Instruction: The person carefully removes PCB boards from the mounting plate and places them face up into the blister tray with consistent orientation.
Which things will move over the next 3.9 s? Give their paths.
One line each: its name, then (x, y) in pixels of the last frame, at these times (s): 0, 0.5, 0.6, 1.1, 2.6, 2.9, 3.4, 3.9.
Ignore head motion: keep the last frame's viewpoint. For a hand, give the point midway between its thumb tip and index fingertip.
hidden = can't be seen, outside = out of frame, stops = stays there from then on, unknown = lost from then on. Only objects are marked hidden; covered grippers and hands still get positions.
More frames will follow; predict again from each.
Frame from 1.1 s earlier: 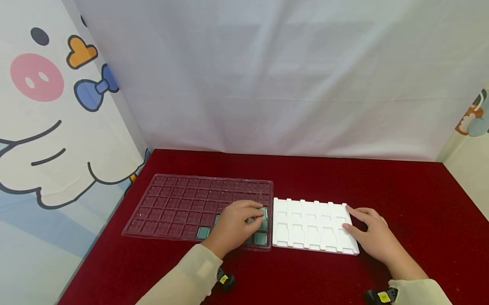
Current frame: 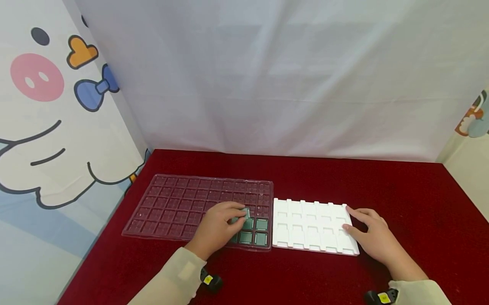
small green square PCB board: (246, 213) (239, 213) (238, 214) (234, 214) (215, 215) (211, 216) (208, 219) (208, 221)
left hand: (244, 213) (237, 212) (236, 212) (233, 212) (214, 214) (211, 215) (208, 216) unknown

